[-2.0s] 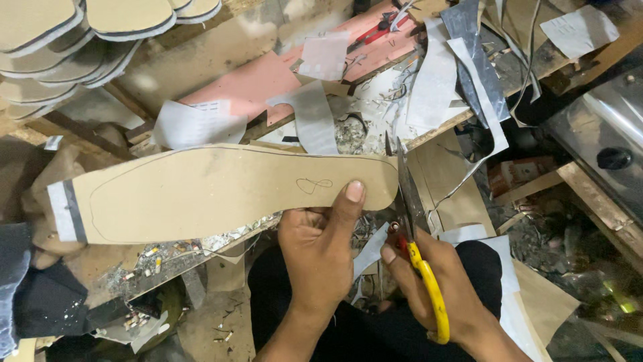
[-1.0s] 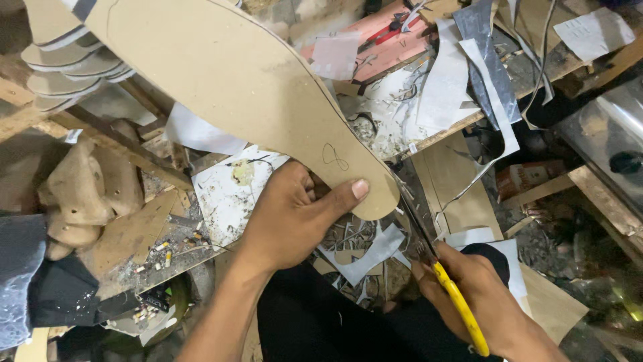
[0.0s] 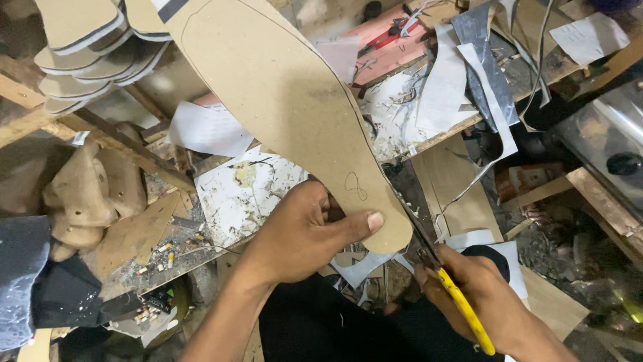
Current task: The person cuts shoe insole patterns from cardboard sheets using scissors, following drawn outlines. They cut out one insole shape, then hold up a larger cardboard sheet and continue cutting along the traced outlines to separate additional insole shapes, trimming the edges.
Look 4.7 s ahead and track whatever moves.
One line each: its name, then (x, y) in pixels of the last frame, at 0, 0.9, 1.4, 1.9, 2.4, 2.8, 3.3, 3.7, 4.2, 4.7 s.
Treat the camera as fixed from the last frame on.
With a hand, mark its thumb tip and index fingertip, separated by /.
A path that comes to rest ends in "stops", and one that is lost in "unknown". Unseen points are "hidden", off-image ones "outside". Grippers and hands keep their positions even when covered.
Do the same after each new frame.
tan cardboard insole marked 8: (301, 119) (323, 161) (325, 163) (350, 194) (345, 195) (365, 222) (363, 237) (372, 249) (365, 253) (371, 267)
scissors with yellow and red handles: (439, 267) (434, 271) (437, 275) (446, 298) (439, 295) (436, 268) (423, 264) (427, 265) (421, 276) (426, 272)
left hand: (377, 220)/(381, 209) (376, 212)/(369, 189) (378, 209)/(371, 191) (389, 220)/(387, 208) (368, 205)/(366, 191) (388, 221)/(383, 205) (362, 202)/(351, 180) (374, 215)/(362, 185) (356, 200)/(352, 181) (373, 214)/(372, 191)
right hand: (422, 286)/(423, 277) (410, 290)/(402, 271) (415, 291)/(411, 272) (410, 266)/(393, 260) (407, 290)/(397, 265) (404, 279)/(390, 244) (410, 282)/(408, 261) (416, 286)/(406, 264) (405, 289)/(397, 261) (404, 277)/(395, 256)

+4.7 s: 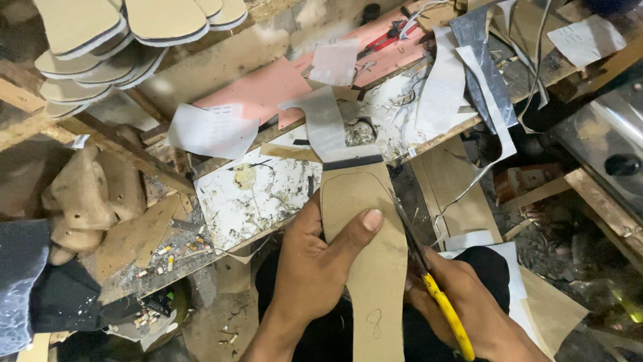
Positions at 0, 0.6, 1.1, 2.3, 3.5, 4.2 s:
tan cardboard insole marked 8: (372, 269) (380, 282) (378, 292) (313, 263) (271, 221) (258, 194)
scissors with yellow and red handles: (426, 274) (424, 271) (431, 269) (447, 254) (430, 254) (437, 262)
left hand: (373, 216)/(373, 193) (383, 215)/(389, 211) (394, 226)/(402, 211) (321, 179)/(365, 174) (372, 216)/(378, 207) (365, 222)/(366, 206)
right hand: (405, 279)/(395, 257) (403, 289)/(397, 258) (402, 283)/(398, 257) (425, 269)/(433, 268) (397, 258)/(390, 250) (410, 279)/(411, 265)

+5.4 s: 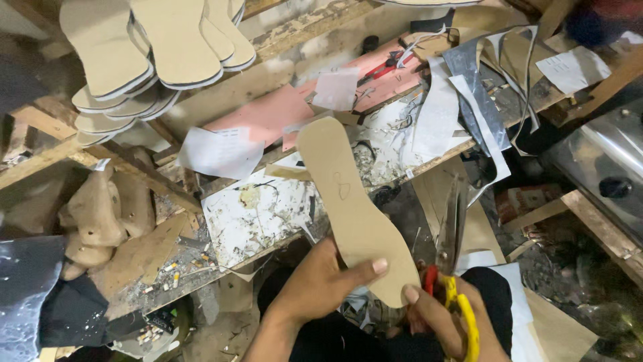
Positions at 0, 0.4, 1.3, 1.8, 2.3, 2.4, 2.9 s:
tan cardboard insole marked 8: (357, 216) (354, 273) (348, 292) (298, 194) (304, 231) (306, 235) (278, 203)
scissors with yellow and red handles: (448, 274) (435, 298) (427, 282) (430, 281) (414, 294) (414, 294) (417, 305)
left hand: (385, 261)/(387, 244) (352, 207)/(362, 191) (376, 275)/(381, 259) (352, 248)/(341, 227) (370, 265)/(360, 241) (370, 266)/(360, 243) (359, 261)/(346, 235)
right hand: (414, 290)/(416, 298) (406, 310)/(410, 302) (425, 319)/(441, 262) (414, 319)/(428, 268) (402, 336)/(418, 266) (398, 338)/(417, 272) (422, 336)/(423, 288)

